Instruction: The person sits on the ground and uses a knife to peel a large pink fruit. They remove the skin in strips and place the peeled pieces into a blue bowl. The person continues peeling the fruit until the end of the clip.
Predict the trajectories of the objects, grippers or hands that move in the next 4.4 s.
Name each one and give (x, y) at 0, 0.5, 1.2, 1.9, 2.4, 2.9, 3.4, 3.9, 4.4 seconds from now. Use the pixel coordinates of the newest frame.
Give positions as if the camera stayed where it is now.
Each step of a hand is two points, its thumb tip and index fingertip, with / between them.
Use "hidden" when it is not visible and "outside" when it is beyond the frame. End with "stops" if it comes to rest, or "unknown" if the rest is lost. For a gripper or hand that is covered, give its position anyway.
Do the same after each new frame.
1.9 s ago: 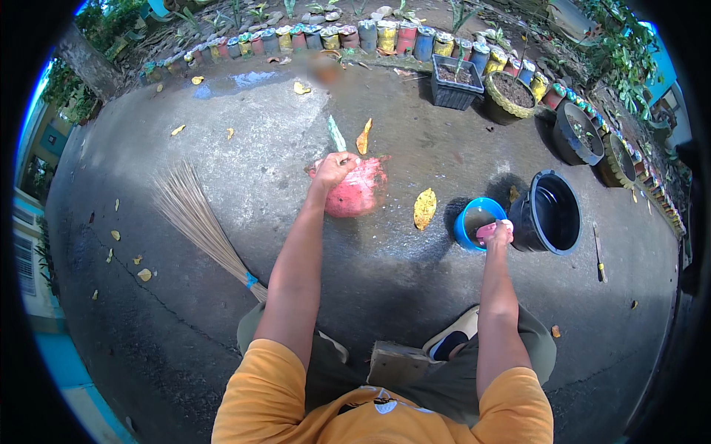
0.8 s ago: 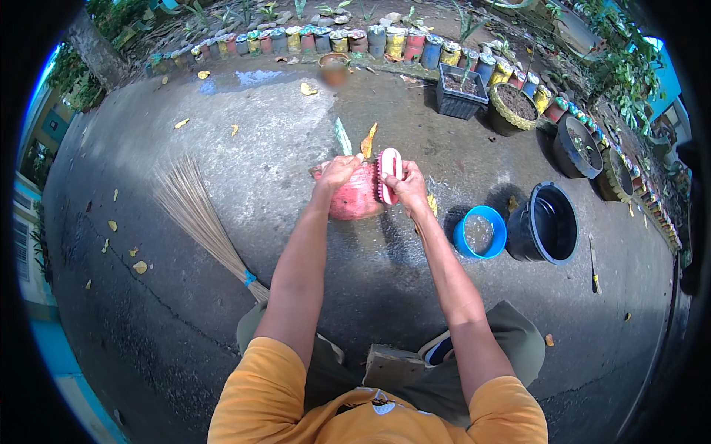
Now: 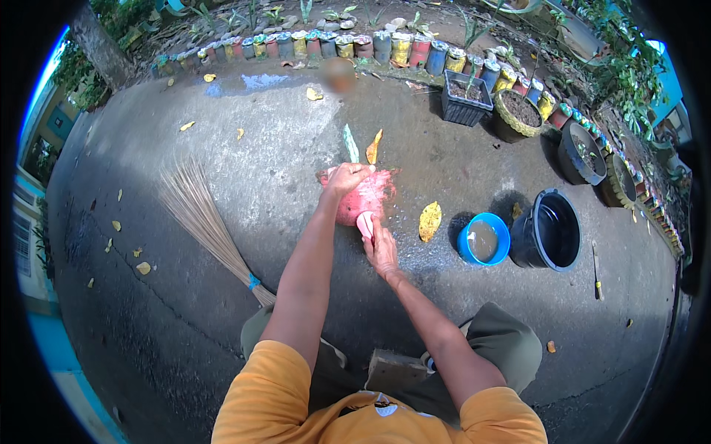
pink and white scrub brush: (366, 224) (371, 201) (378, 195) (376, 196) (366, 203) (368, 202) (373, 210) (379, 211) (382, 215)
left hand: (373, 170)/(367, 172) (366, 182)/(365, 173) (359, 186)/(357, 177) (357, 185)/(356, 178) (360, 183)/(359, 177) (360, 183)/(359, 176) (361, 185)/(359, 178) (363, 180)/(364, 173) (362, 177)/(359, 171)
right hand: (366, 236)/(376, 213) (368, 215)/(381, 191) (367, 205)/(389, 185) (364, 206)/(388, 187) (363, 211)/(386, 191) (362, 215)/(382, 195) (368, 220)/(388, 199) (370, 221)/(394, 203) (368, 223)/(394, 207)

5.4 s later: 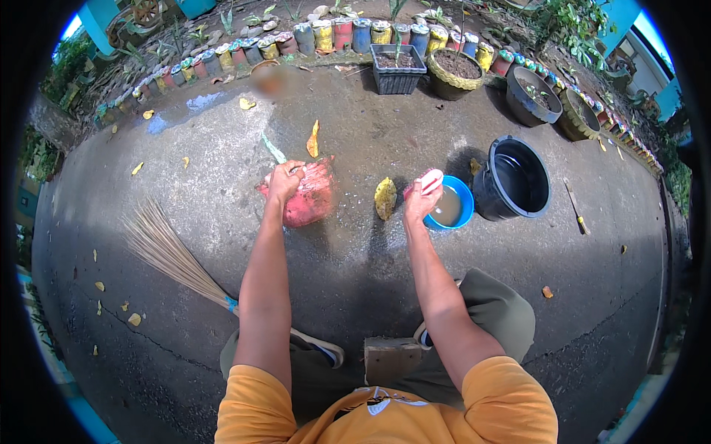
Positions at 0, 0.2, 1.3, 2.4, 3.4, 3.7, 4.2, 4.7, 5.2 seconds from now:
pink and white scrub brush: (428, 183) (442, 203) (317, 177) (329, 206) (323, 187) (323, 185) (384, 171) (441, 203) (411, 209)
blue plastic bowl: (448, 203) (448, 203) (448, 203) (448, 203) (448, 203) (448, 203) (448, 203) (446, 203) (423, 213)
left hand: (304, 170)/(303, 164) (305, 171)/(304, 165) (296, 143)/(311, 159) (305, 166)/(303, 163) (298, 173)/(295, 172) (288, 178)/(286, 179) (290, 177)/(291, 176) (297, 169)/(297, 166) (293, 170)/(292, 168)
right hand: (415, 184)/(438, 183) (443, 198)/(445, 198) (311, 190)/(324, 168) (323, 218)/(338, 194) (313, 199)/(329, 171) (312, 196)/(329, 168) (375, 176)/(397, 163) (434, 197)/(434, 197) (403, 206)/(406, 205)

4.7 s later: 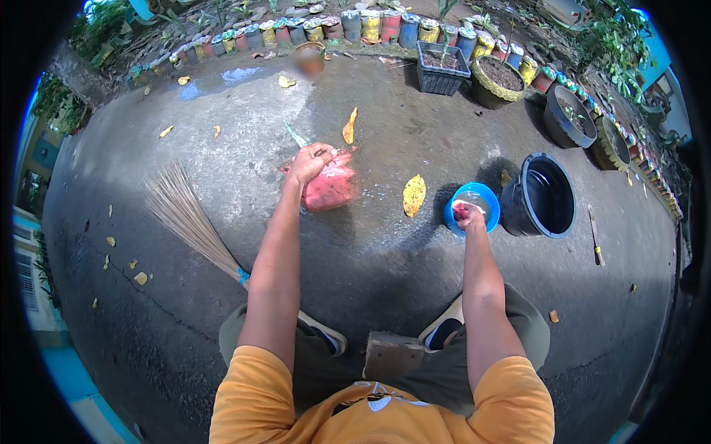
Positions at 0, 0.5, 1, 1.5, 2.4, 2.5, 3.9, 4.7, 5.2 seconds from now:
pink flower pot with plant: (324, 182) (324, 182) (322, 183) (309, 181) (319, 187) (319, 187) (320, 183) stops
pink and white scrub brush: (467, 209) (437, 210) (424, 218) (310, 167) (340, 179) (336, 181) (418, 215) (352, 159) (338, 162)
blue plastic bowl: (472, 210) (449, 216) (424, 216) stops
left hand: (331, 153)/(331, 150) (327, 153)/(326, 151) (321, 158)/(322, 155) (297, 141)/(309, 152) (330, 158)/(328, 158) (329, 158)/(326, 158) (321, 156)/(322, 157) (320, 140)/(326, 152) (325, 138)/(331, 151)
right hand: (461, 202)/(461, 202) (429, 206)/(432, 206) (417, 215)/(427, 213) (311, 183)/(324, 161) (333, 190)/(349, 179) (333, 191)/(349, 179) (412, 217)/(420, 219) (354, 170)/(354, 162) (341, 174)/(340, 168)

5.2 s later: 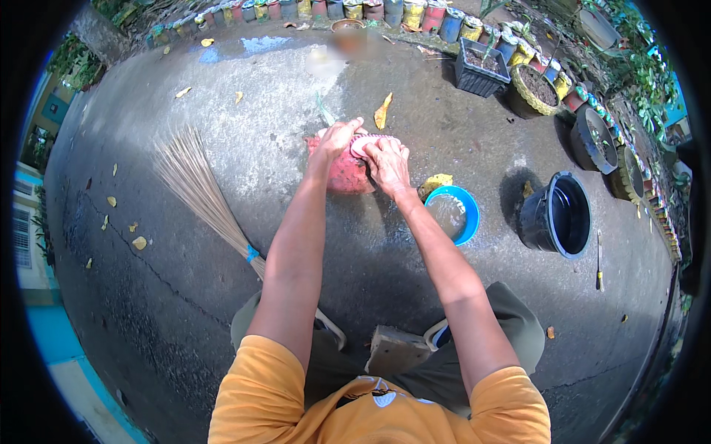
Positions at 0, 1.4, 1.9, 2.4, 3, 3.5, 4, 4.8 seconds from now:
pink and white scrub brush: (372, 147) (366, 153) (374, 163) (382, 176) (361, 187) (450, 194) (448, 216) (361, 157)
left hand: (362, 120)/(364, 134) (362, 136)/(361, 135) (363, 134)/(361, 133) (357, 133)/(355, 133) (348, 134)/(347, 133) (346, 131)/(347, 131) (347, 129)/(352, 125) (371, 124)/(369, 132)
right hand: (373, 160)/(373, 153) (360, 162)/(365, 156) (364, 171)/(368, 163) (364, 181)/(369, 174) (354, 198)/(356, 190) (452, 185)/(453, 187) (454, 198)/(456, 200) (357, 165)/(353, 156)

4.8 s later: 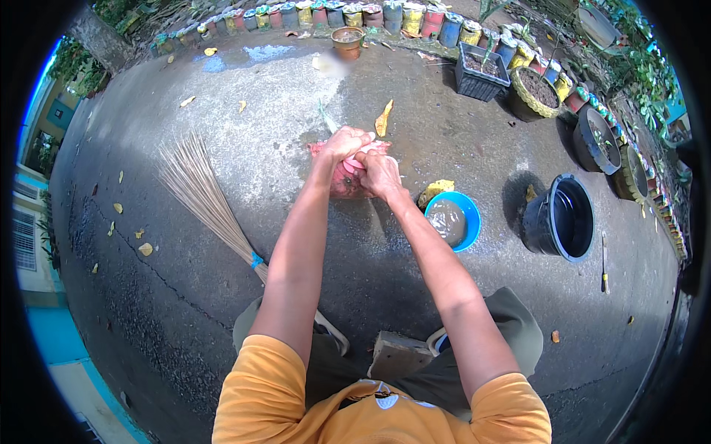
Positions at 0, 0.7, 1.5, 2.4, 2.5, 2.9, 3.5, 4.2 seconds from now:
pink flower pot with plant: (348, 170) (350, 166) (344, 173) (334, 176) (337, 175) (332, 177) stops
pink and white scrub brush: (362, 164) (355, 188) (441, 227) (374, 162) (353, 167) (375, 168) (341, 166) (385, 164)
left hand: (371, 132)/(369, 139) (371, 124)/(365, 137) (357, 148)/(356, 143) (340, 153)/(346, 148) (344, 148)/(351, 144) (346, 152)/(343, 150) (340, 152)/(339, 150) (344, 147)/(342, 150)
right hand: (358, 172)/(354, 164) (348, 197)/(345, 191) (444, 210)/(443, 211) (361, 174)/(366, 169) (350, 178)/(352, 170) (371, 179)/(372, 174) (347, 180)/(345, 173) (380, 171)/(383, 162)

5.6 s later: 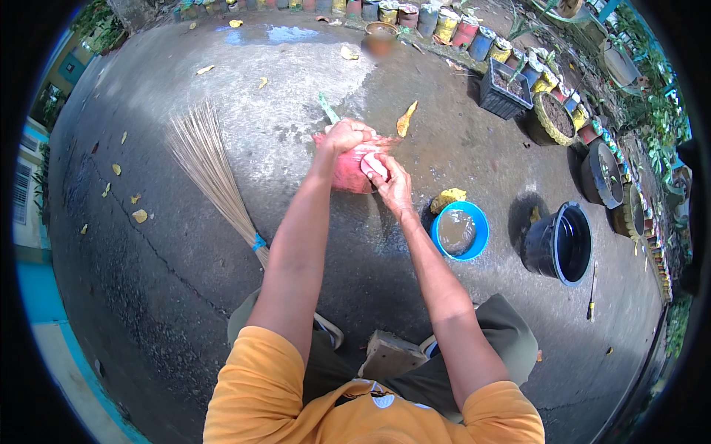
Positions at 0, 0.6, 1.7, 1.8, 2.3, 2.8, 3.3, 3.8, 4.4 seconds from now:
pink flower pot with plant: (351, 163) (353, 164) (355, 164) (356, 167) (354, 173) (357, 174) (361, 175) (365, 186) (367, 189)
pink and white scrub brush: (374, 166) (391, 168) (389, 153) (394, 155) (393, 160) (393, 169) (404, 189) (415, 208) (422, 215)
left hand: (371, 137)/(372, 133) (362, 137)/(364, 134) (361, 136)/(362, 135) (360, 139)/(362, 137) (359, 152)/(359, 147) (365, 169)/(363, 160) (390, 190)/(387, 181) (401, 219)/(395, 204) (402, 227)/(393, 210)
right hand: (373, 174)/(379, 157) (377, 173)/(385, 160) (376, 155)/(391, 148) (379, 157)/(395, 151) (379, 160)/(397, 153) (383, 174)/(400, 161) (397, 196)/(412, 181) (409, 216)/(420, 199) (418, 224)/(425, 208)

